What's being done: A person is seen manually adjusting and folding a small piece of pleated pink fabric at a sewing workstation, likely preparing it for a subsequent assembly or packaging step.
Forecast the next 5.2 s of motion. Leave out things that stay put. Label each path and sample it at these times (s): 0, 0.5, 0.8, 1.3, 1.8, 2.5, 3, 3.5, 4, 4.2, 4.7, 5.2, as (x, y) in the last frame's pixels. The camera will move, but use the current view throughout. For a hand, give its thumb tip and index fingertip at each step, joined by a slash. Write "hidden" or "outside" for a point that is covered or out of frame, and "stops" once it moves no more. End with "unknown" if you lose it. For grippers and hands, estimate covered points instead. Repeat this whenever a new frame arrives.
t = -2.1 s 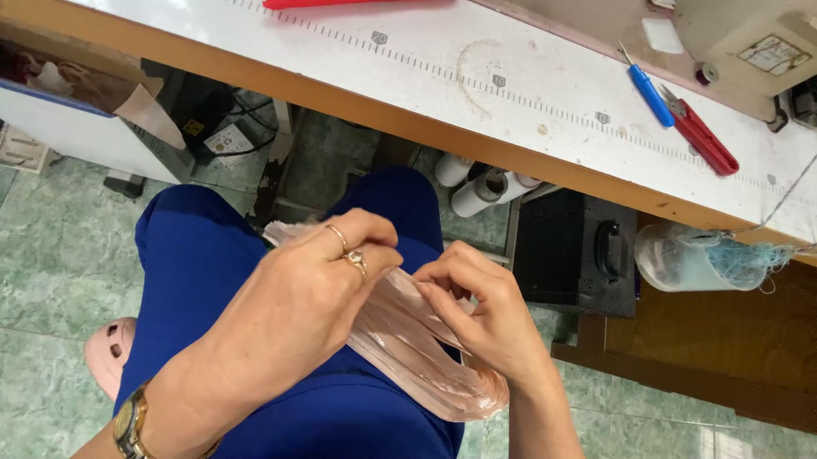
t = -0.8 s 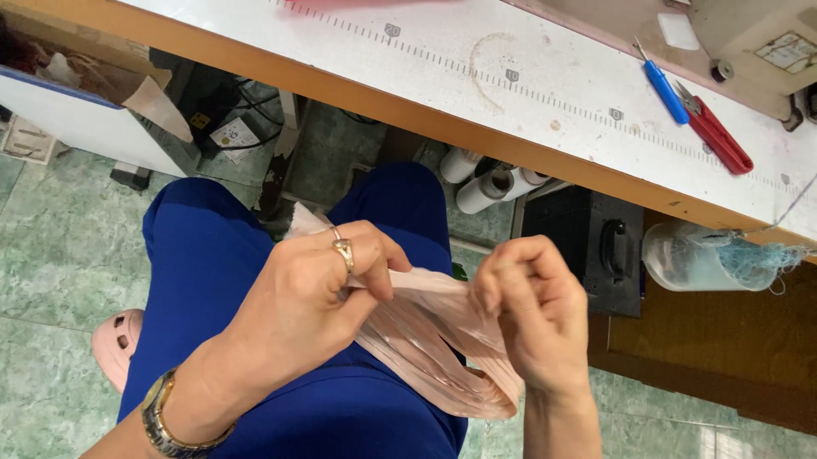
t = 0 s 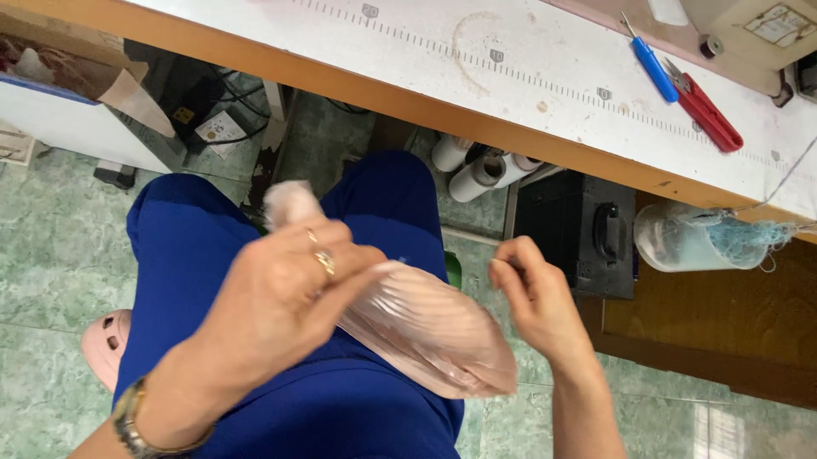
pleated pink fabric: (393, 312) (400, 315) (395, 307) (405, 311) (402, 314) (411, 317) (413, 301) (406, 302) (394, 313) (395, 322) (393, 310) (392, 314)
left hand: (391, 275)/(386, 263) (381, 267)/(384, 275) (377, 267)/(404, 250) (404, 272)/(408, 286) (411, 272)/(409, 296) (419, 284)/(409, 294) (408, 244)/(406, 258) (415, 253)/(411, 272) (423, 281)/(420, 261) (432, 280)/(427, 284) (394, 264)/(401, 264) (401, 264)/(393, 281)
right hand: (496, 262)/(499, 277) (420, 275)/(411, 281) (440, 278)/(440, 296) (449, 271)/(444, 279) (435, 276)/(431, 290) (514, 257)/(505, 270) (479, 266)/(485, 276) (481, 261)/(474, 256) (452, 282)/(437, 268) (411, 317)/(427, 310) (487, 290)/(497, 302) (434, 286)/(429, 271)

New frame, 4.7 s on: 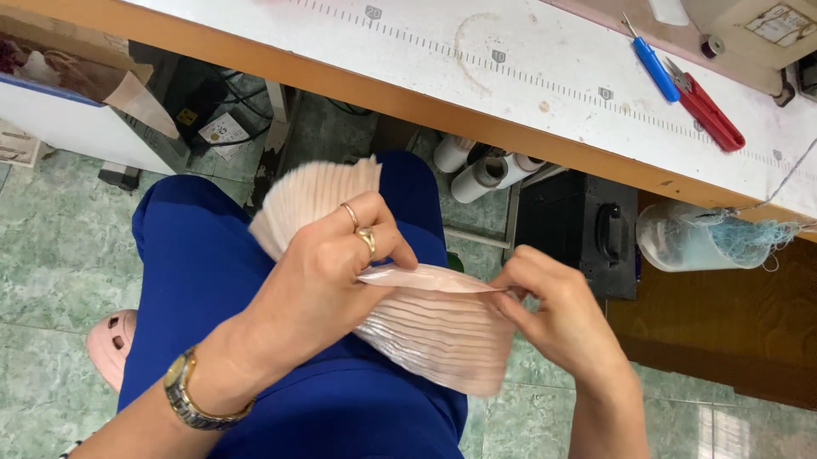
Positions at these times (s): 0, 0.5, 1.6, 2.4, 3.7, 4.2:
pleated pink fabric: (396, 312) (395, 316) (406, 314) (419, 322) (429, 317) (428, 313)
left hand: (396, 267)/(404, 267) (404, 267)/(396, 284) (400, 271)/(406, 288) (445, 278)/(443, 280) (458, 272)/(464, 288) (448, 270)/(444, 289)
right hand: (489, 292)/(499, 303) (437, 289)/(431, 274) (524, 262)/(517, 271) (482, 292)/(486, 302) (474, 287)/(467, 275) (545, 268)/(537, 273)

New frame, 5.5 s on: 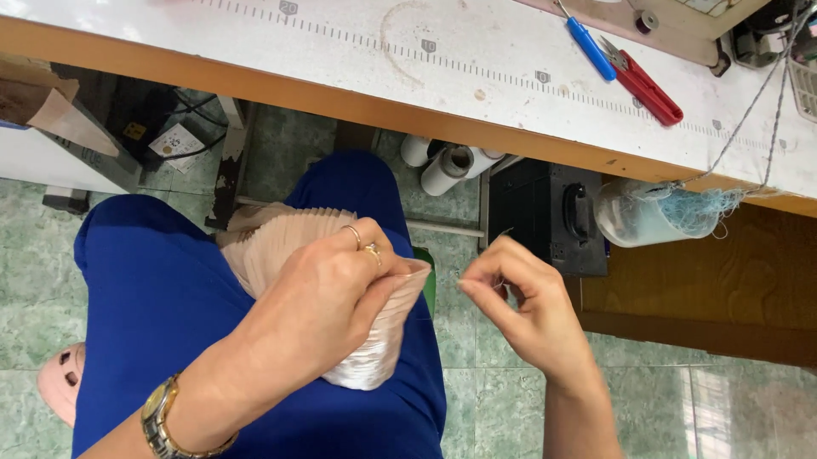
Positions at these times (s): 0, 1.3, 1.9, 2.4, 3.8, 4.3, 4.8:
pleated pink fabric: (380, 325) (328, 316) (334, 323) (333, 328) (337, 332) (339, 336) (340, 323)
left hand: (407, 273)/(414, 278) (314, 216)/(308, 230) (344, 263)/(335, 256) (332, 265)/(343, 284) (352, 277)/(353, 280) (358, 285)/(360, 279) (349, 261)/(340, 271)
right hand: (461, 281)/(465, 295) (528, 385)/(481, 366) (389, 275)/(389, 286) (400, 284)/(397, 289) (419, 281)/(413, 289) (413, 275)/(415, 282) (385, 282)/(370, 262)

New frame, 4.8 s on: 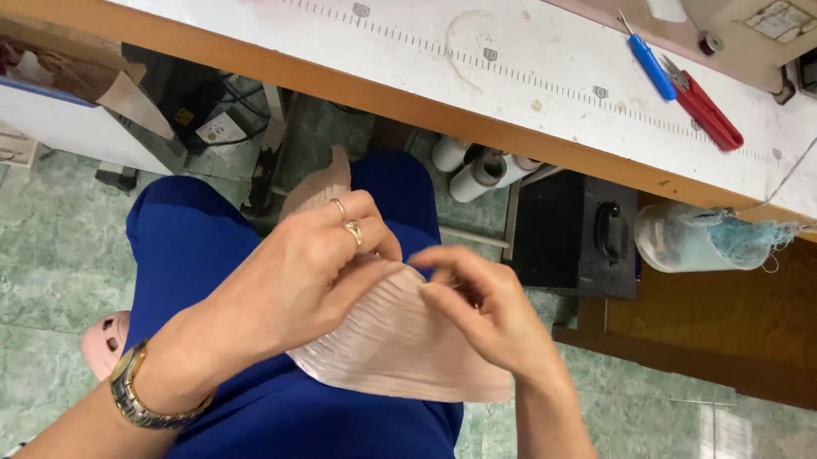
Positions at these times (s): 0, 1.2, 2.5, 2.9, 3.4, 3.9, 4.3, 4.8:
left hand: (398, 261)/(387, 270) (418, 286)/(414, 300) (399, 278)/(397, 276) (384, 267)/(368, 283) (380, 269)/(347, 292) (400, 287)/(391, 287) (407, 267)/(402, 293) (403, 268)/(390, 292)
right hand: (425, 285)/(411, 264) (453, 284)/(447, 289) (414, 286)/(408, 258) (420, 278)/(405, 259) (455, 274)/(457, 279) (468, 259)/(466, 268) (426, 284)/(423, 279) (454, 282)/(446, 286)

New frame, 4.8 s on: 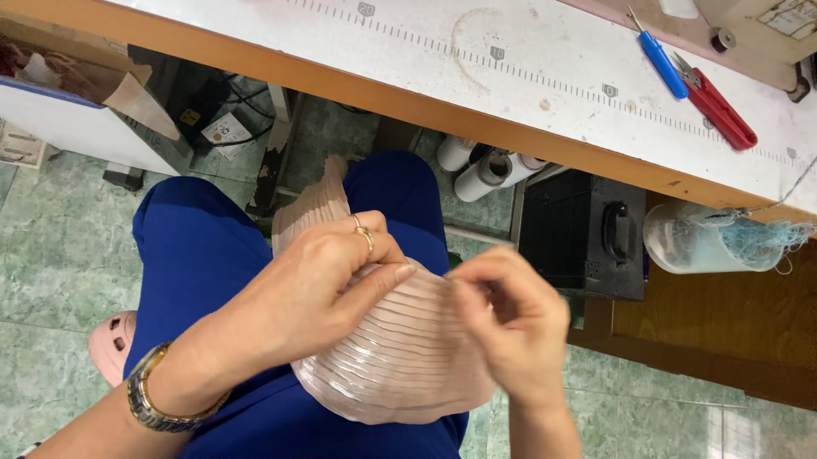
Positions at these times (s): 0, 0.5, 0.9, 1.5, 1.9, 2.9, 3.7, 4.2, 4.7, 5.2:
pleated pink fabric: (383, 329) (383, 327) (390, 332) (392, 324) (394, 336) (408, 323) (413, 322) (416, 327) (412, 338) (363, 317)
left hand: (406, 267)/(393, 291) (413, 278)/(411, 286) (425, 277)/(421, 307) (406, 279)/(400, 290) (420, 274)/(395, 300) (436, 283)/(426, 293) (438, 277)/(403, 307) (446, 286)/(439, 302) (451, 299)/(440, 316) (380, 213)/(385, 226)
right hand: (457, 281)/(450, 285) (449, 295)/(447, 292) (450, 295)/(446, 308) (458, 299)/(453, 305) (426, 293)/(427, 301) (457, 292)/(452, 300) (509, 271)/(506, 287) (485, 296)/(490, 299) (511, 257)/(516, 272) (520, 356)/(484, 363)

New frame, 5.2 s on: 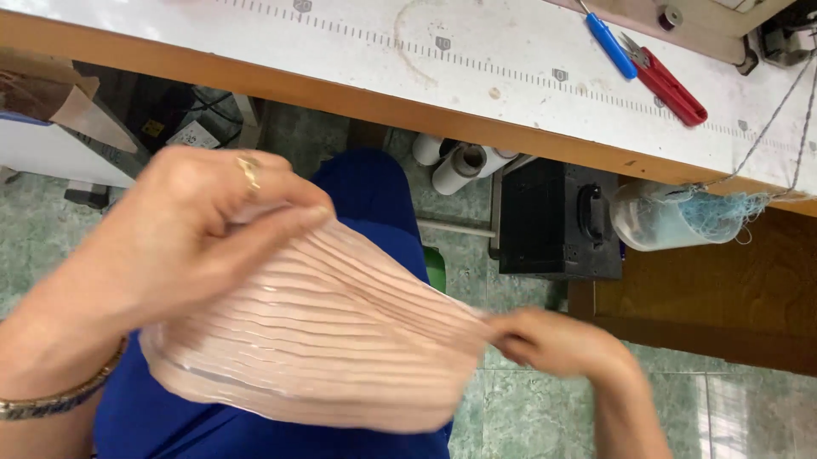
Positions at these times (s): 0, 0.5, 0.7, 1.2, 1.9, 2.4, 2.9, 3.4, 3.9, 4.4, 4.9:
pleated pink fabric: (329, 321) (357, 331) (353, 328) (348, 329) (362, 328) (362, 335) (363, 334) (364, 334) (359, 334) (357, 335) (362, 329)
left hand: (325, 215)/(335, 227) (383, 268)/(382, 284) (366, 265)/(374, 270) (358, 258)/(357, 276) (370, 261)/(376, 261) (389, 266)/(375, 301) (385, 269)/(380, 293) (382, 269)/(383, 287) (393, 270)/(384, 290) (390, 266)/(379, 294) (364, 247)/(354, 278)
right hand: (497, 348)/(461, 357) (404, 289)/(397, 286) (410, 285)/(403, 288) (398, 268)/(388, 265) (462, 262)/(465, 270) (411, 284)/(408, 279) (473, 268)/(472, 271) (429, 276)/(435, 289) (400, 285)/(400, 285) (419, 284)/(426, 297) (453, 266)/(458, 281)

